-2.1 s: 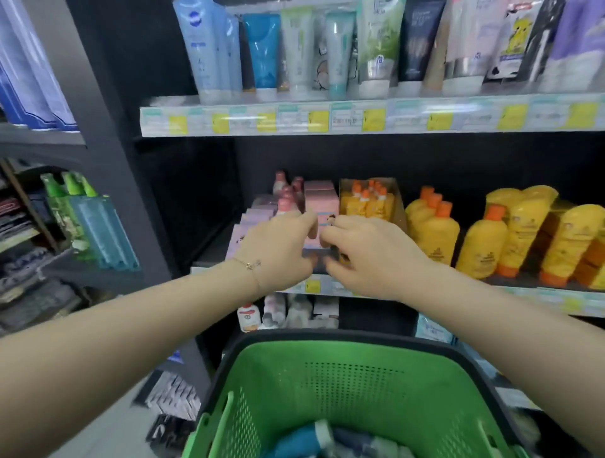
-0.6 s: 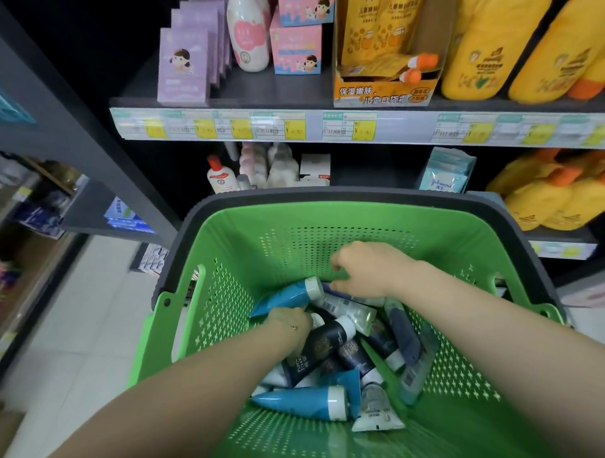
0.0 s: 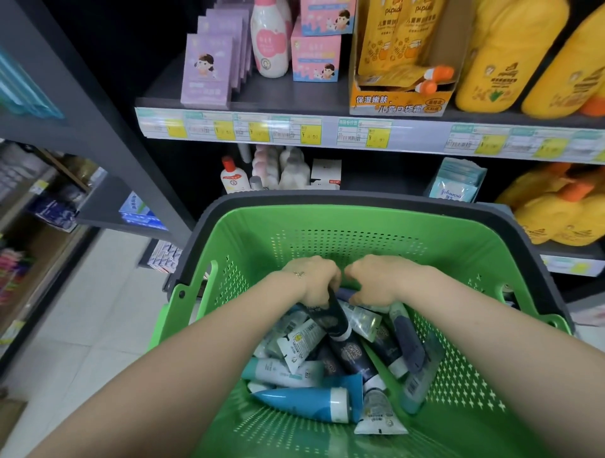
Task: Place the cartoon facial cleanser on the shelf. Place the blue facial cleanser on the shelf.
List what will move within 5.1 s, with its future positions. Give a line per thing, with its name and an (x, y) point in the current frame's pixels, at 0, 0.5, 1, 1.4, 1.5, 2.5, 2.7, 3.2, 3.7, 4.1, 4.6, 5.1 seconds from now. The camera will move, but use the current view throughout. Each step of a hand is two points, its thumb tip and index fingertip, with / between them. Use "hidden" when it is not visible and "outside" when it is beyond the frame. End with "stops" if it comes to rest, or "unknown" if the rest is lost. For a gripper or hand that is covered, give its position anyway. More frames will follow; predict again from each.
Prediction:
dark navy cleanser tube with white cap: (330, 314) (330, 273) (334, 187) outside outside hidden hidden outside outside outside outside hidden
left hand: (328, 300)/(338, 293) (334, 253)/(341, 245) (319, 210)/(327, 170) (336, 35)/outside outside unknown
right hand: (351, 298)/(356, 288) (323, 294)/(332, 275) (325, 210)/(325, 186) outside outside unknown

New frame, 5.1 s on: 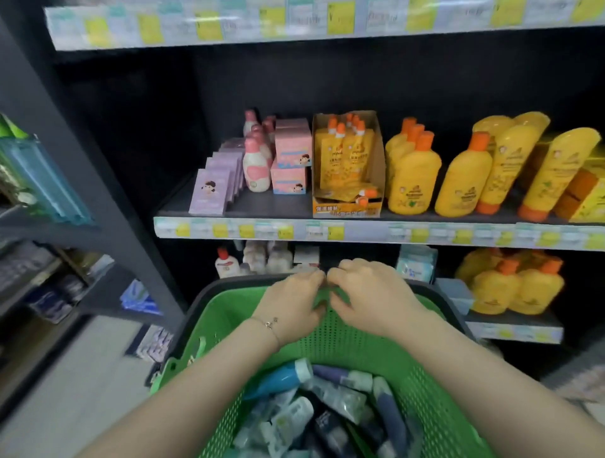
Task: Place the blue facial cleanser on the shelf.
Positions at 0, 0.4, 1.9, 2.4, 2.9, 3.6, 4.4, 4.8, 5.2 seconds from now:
dark navy cleanser tube with white cap: (331, 430) (331, 430) (331, 430) (350, 431) (346, 436) (311, 369) (291, 263) (300, 116) outside
left hand: (326, 299)/(327, 281) (320, 352)/(322, 337) (324, 451)/(350, 422) (337, 440)/(353, 424) (326, 434)/(341, 419) (312, 373)/(318, 360) (291, 280)/(291, 249) (312, 184)/(300, 150) outside
right hand: (329, 290)/(329, 284) (340, 333)/(339, 327) (313, 363)/(315, 349) (313, 363)/(315, 348) (317, 361)/(319, 347) (349, 343)/(332, 331) (300, 286)/(296, 257) (296, 154)/(302, 119) outside

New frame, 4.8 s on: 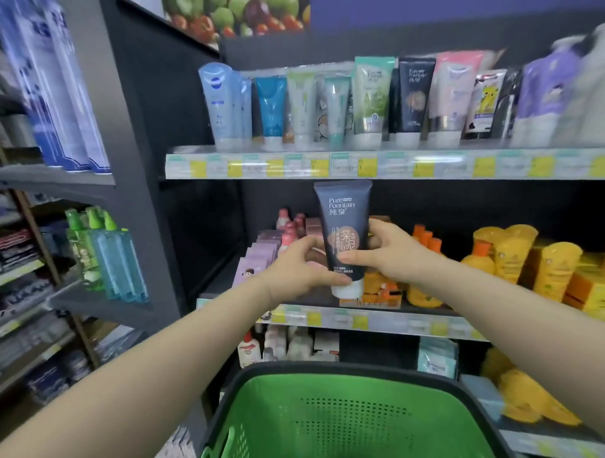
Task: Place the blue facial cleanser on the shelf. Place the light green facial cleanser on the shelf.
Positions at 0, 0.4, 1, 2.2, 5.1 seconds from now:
dark navy cleanser tube with white cap: (345, 239) (376, 123) (430, 68) (414, 99) (414, 99)
left hand: (348, 283)/(337, 255) (382, 168)/(365, 148) (430, 103)/(416, 94) (411, 117)/(405, 116) outside
right hand: (336, 259)/(339, 232) (367, 141)/(388, 134) (433, 87)/(449, 66) (420, 103)/(427, 110) (363, 436)/(366, 445)

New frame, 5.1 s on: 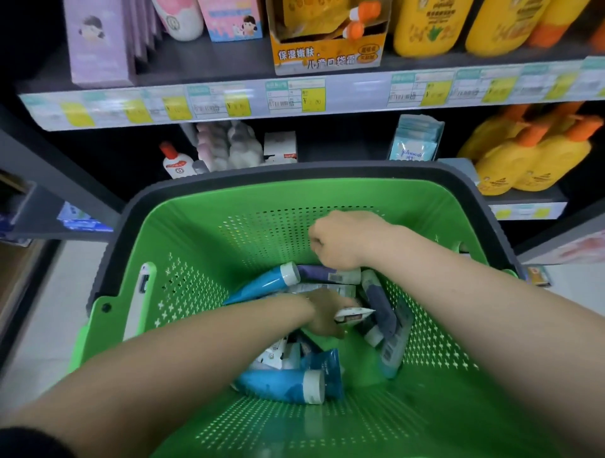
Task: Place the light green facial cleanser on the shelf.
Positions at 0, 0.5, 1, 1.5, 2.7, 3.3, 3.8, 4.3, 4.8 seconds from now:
white cartoon cleanser tube with black cap: (352, 316) (297, 244) (266, 219) (300, 67) hidden hidden hidden hidden hidden
left hand: (346, 331)/(349, 317) (306, 259)/(304, 244) (273, 222)/(272, 197) (294, 83)/(289, 54) unknown
right hand: (320, 243)/(324, 250) (327, 232)/(311, 227) (274, 247)/(280, 218) (301, 108)/(309, 79) unknown

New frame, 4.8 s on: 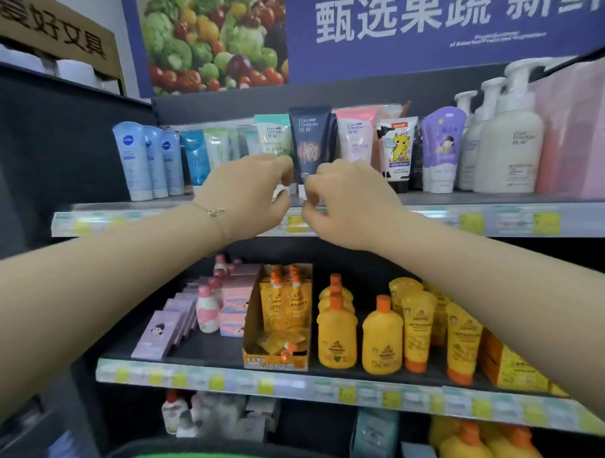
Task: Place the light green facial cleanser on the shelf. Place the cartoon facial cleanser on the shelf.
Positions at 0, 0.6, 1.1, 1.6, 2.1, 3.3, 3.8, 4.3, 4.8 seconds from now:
bright blue cleanser tube with white cap: outside outside outside outside outside outside outside outside (140, 348)
left hand: (291, 187)/(289, 179) (190, 359)/(199, 341) outside outside outside outside outside (176, 414)/(200, 355) (181, 405)/(208, 345)
right hand: (301, 197)/(311, 197) (201, 372)/(215, 372) outside outside outside outside outside outside (171, 361)/(205, 354)

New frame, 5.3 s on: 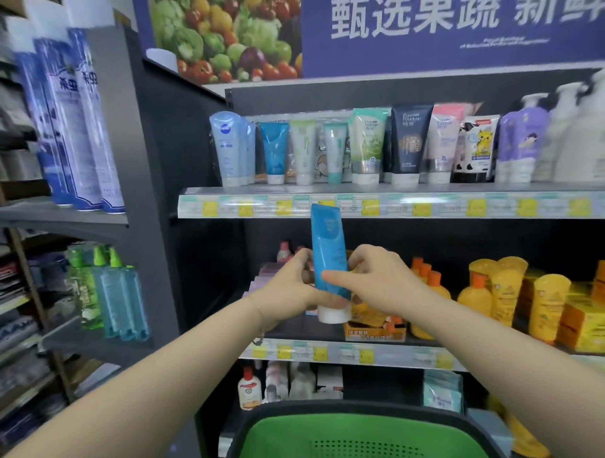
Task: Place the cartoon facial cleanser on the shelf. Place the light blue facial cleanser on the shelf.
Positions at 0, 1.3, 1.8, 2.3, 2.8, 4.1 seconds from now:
bright blue cleanser tube with white cap: (330, 263) (262, 129) (268, 146) (263, 147) (266, 142) (271, 167)
left hand: (342, 305)/(331, 264) (267, 163)/(257, 147) (267, 170)/(270, 164) (260, 165)/(265, 163) (264, 168)/(267, 166) (338, 394)/(340, 374)
right hand: (321, 271)/(341, 269) (256, 151)/(272, 142) (261, 165)/(280, 161) (275, 165)/(270, 165) (268, 176)/(264, 170) (339, 383)/(343, 378)

